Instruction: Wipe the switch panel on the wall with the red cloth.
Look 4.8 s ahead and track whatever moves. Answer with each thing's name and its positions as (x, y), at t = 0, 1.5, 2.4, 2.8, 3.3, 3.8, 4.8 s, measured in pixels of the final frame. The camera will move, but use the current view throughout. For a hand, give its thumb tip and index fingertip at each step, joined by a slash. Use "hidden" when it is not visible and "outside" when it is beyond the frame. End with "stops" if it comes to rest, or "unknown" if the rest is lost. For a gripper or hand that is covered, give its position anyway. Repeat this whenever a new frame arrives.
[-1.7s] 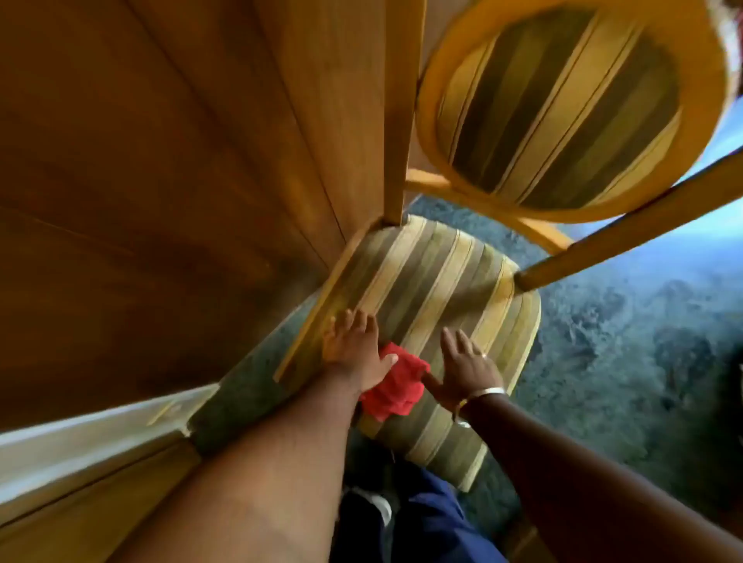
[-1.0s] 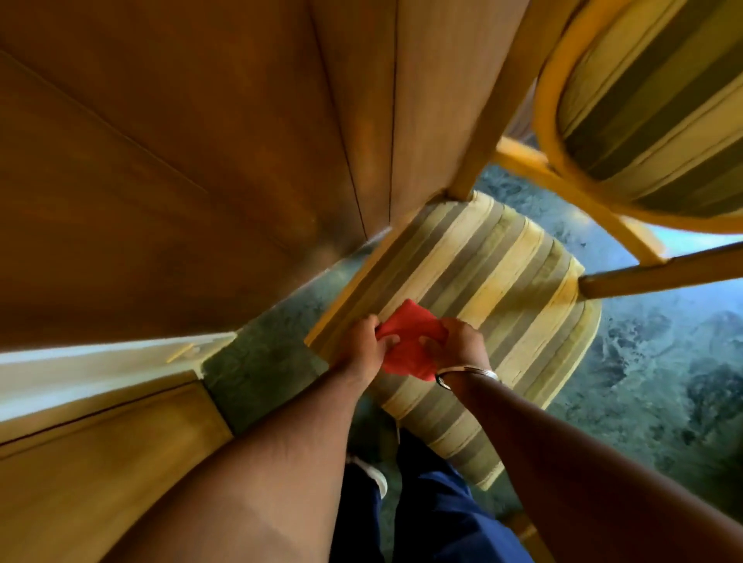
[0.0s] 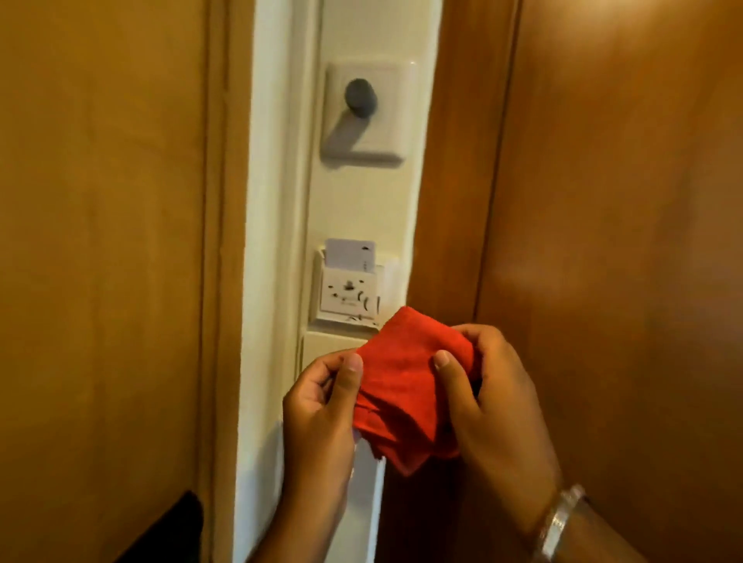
red cloth: (409, 387) (347, 305) (340, 349) (333, 354) (355, 332) (342, 359) (366, 342)
left hand: (353, 359)/(363, 356) (314, 331)/(300, 300) (318, 333)/(307, 301) (323, 334)/(310, 303) (313, 330)/(305, 301) stops
right hand: (439, 353)/(443, 331) (374, 337)/(376, 291) (365, 394)/(359, 325) (344, 393)/(345, 331) (355, 353)/(353, 284) (340, 375)/(330, 305) (377, 340)/(373, 288)

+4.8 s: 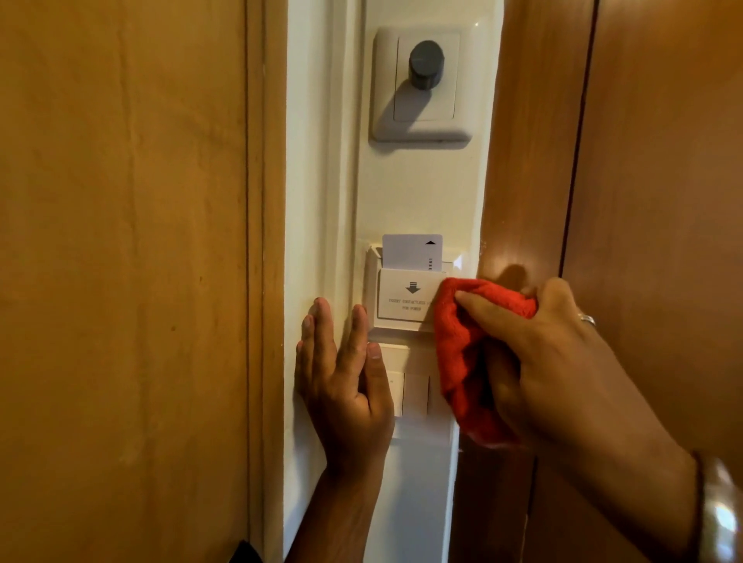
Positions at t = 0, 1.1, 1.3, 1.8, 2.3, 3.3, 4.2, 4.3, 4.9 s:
red cloth: (470, 351) (463, 342) (456, 385) (490, 326) (470, 355) (467, 359) (422, 312) (404, 314) (430, 341)
right hand: (469, 345)/(449, 285) (462, 339)/(462, 284) (463, 422)/(460, 341) (498, 357)/(499, 293) (491, 401)/(480, 312) (501, 405)/(477, 326) (452, 338)/(432, 292) (428, 340)/(416, 305) (465, 398)/(438, 311)

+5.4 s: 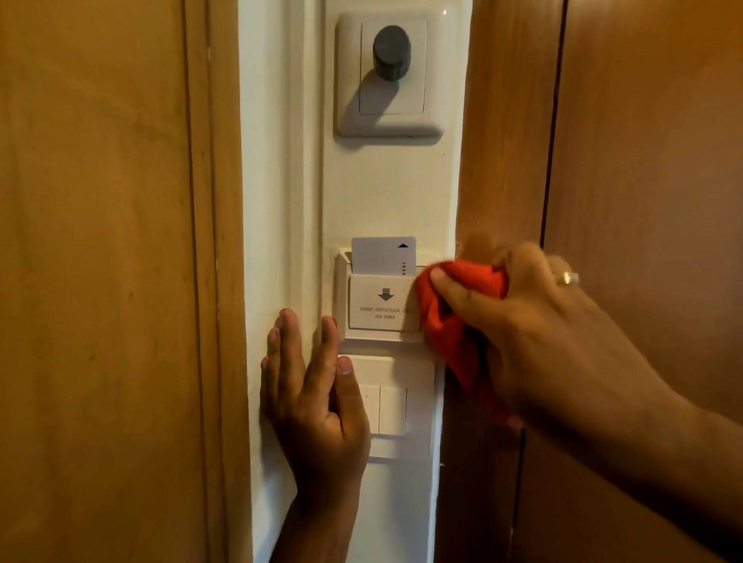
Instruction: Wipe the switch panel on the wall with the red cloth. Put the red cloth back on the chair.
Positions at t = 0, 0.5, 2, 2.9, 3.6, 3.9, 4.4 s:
red cloth: (454, 320) (426, 371) (460, 325) (449, 358) outside outside hidden
left hand: (337, 354)/(322, 319) (335, 354)/(321, 319) (338, 353)/(323, 320) (337, 355)/(324, 320) outside outside outside
right hand: (467, 370)/(446, 278) (453, 405)/(427, 340) (479, 360)/(460, 288) (452, 417)/(414, 287) outside outside unknown

